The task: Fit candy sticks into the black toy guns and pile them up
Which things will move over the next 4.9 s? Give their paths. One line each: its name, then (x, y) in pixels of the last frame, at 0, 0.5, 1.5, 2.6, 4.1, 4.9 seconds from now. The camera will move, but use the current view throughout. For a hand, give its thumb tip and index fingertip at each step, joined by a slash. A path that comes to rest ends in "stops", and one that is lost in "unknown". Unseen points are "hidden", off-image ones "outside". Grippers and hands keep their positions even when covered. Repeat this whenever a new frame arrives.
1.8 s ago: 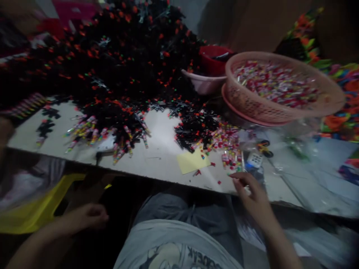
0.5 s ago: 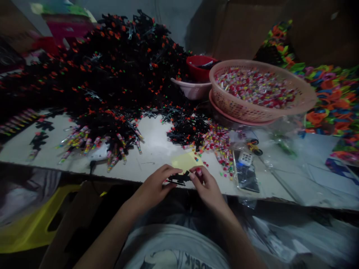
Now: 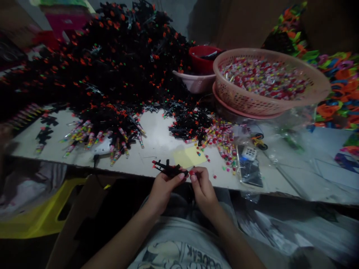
black toy gun: hidden hidden hidden hidden (169, 145) (180, 166)
candy stick: hidden hidden hidden hidden (211, 163) (201, 172)
right hand: (192, 176)/(191, 173) (191, 178)/(185, 177) (214, 171)/(213, 164) (211, 178)/(208, 176) (209, 166)/(209, 165) (205, 175)/(202, 171)

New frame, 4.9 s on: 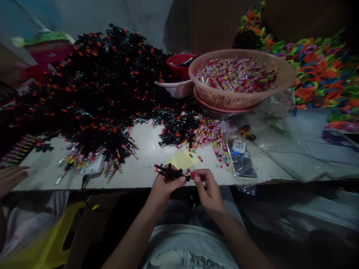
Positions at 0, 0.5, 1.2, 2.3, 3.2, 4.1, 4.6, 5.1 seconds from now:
black toy gun: hidden hidden hidden hidden (167, 150) (171, 165) (168, 171) (125, 146)
candy stick: (192, 175) (190, 176) (187, 182) hidden hidden hidden hidden hidden
candy stick: hidden hidden hidden hidden (201, 147) (196, 174) (186, 179) hidden
left hand: (185, 178)/(177, 171) (185, 179)/(176, 173) (183, 177)/(175, 173) (145, 147)/(145, 137) (168, 157)/(166, 148) (188, 172)/(182, 166) (185, 174)/(182, 170) (130, 150)/(123, 146)
right hand: (196, 177)/(193, 174) (195, 181)/(193, 179) (186, 186)/(189, 188) (204, 156)/(200, 148) (200, 149)/(198, 148) (197, 176)/(197, 174) (187, 181)/(188, 181) (201, 159)/(199, 153)

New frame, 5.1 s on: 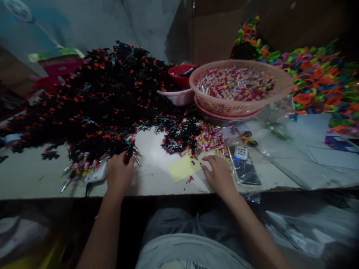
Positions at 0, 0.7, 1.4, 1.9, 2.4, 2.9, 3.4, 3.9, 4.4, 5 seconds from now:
black toy gun: hidden (171, 149) (181, 169) (177, 169) (175, 169) (173, 169) (138, 158) hidden hidden hidden
candy stick: hidden (201, 150) (203, 170) (197, 176) (194, 178) (187, 178) hidden hidden hidden hidden
candy stick: hidden hidden hidden hidden hidden hidden hidden (204, 167) (198, 173) (199, 175)
left hand: (133, 158)/(127, 154) (169, 151)/(171, 143) (182, 169)/(177, 161) (190, 177)/(188, 172) (190, 176)/(187, 172) (182, 171)/(182, 171) (143, 162)/(135, 152) (164, 153)/(164, 142) (171, 169)/(170, 161) (169, 169)/(170, 158)
right hand: (203, 166)/(201, 160) (202, 153)/(205, 152) (195, 169)/(196, 172) (200, 179)/(199, 177) (196, 182)/(194, 179) (190, 177)/(192, 174) (204, 158)/(205, 159) (207, 172)/(206, 169) (201, 175)/(197, 172) (202, 177)/(198, 174)

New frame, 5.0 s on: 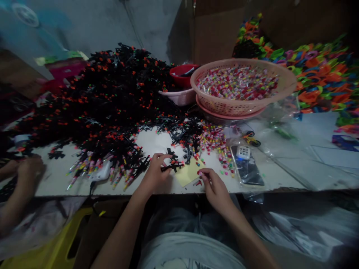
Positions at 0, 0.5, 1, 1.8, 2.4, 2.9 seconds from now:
black toy gun: (171, 164) (162, 153) (177, 166) (170, 170) (171, 174) (170, 178)
black toy gun: hidden hidden (186, 176) (189, 166) (194, 169) (194, 169)
candy stick: (200, 174) (197, 176) (192, 172) (196, 159) (193, 181) (190, 183)
left hand: (170, 169)/(171, 157) (157, 155)/(157, 148) (174, 172)/(172, 165) (172, 173)/(172, 170) (183, 180)/(173, 170) (182, 184)/(172, 174)
right hand: (203, 177)/(199, 173) (200, 179)/(196, 176) (190, 174)/(187, 167) (191, 166)/(191, 162) (195, 183)/(192, 184) (190, 187)/(188, 186)

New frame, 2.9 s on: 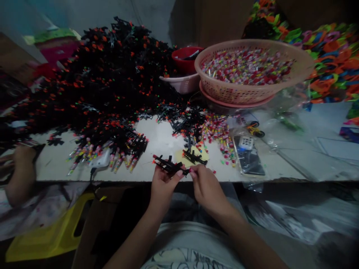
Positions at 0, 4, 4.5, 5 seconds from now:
left hand: (182, 171)/(171, 161) (181, 180)/(183, 177) (192, 154)/(187, 146) (189, 157)/(184, 154)

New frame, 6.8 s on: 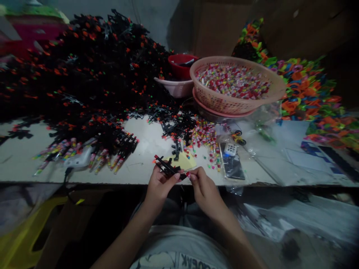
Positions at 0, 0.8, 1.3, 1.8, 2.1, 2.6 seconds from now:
black toy gun: (168, 167) (166, 175) (167, 169) (162, 170) (163, 168) (119, 146)
candy stick: (188, 174) (190, 179) (183, 178) (180, 175) (179, 175) hidden
left hand: (180, 174)/(170, 163) (184, 179)/(169, 171) (177, 176)/(167, 167) (176, 175)/(167, 169) (175, 171)/(170, 167) (117, 145)/(116, 142)
right hand: (192, 175)/(189, 178) (196, 183)/(191, 181) (187, 180)/(184, 181) (178, 182)/(180, 177) (176, 178)/(178, 181) (209, 152)/(204, 148)

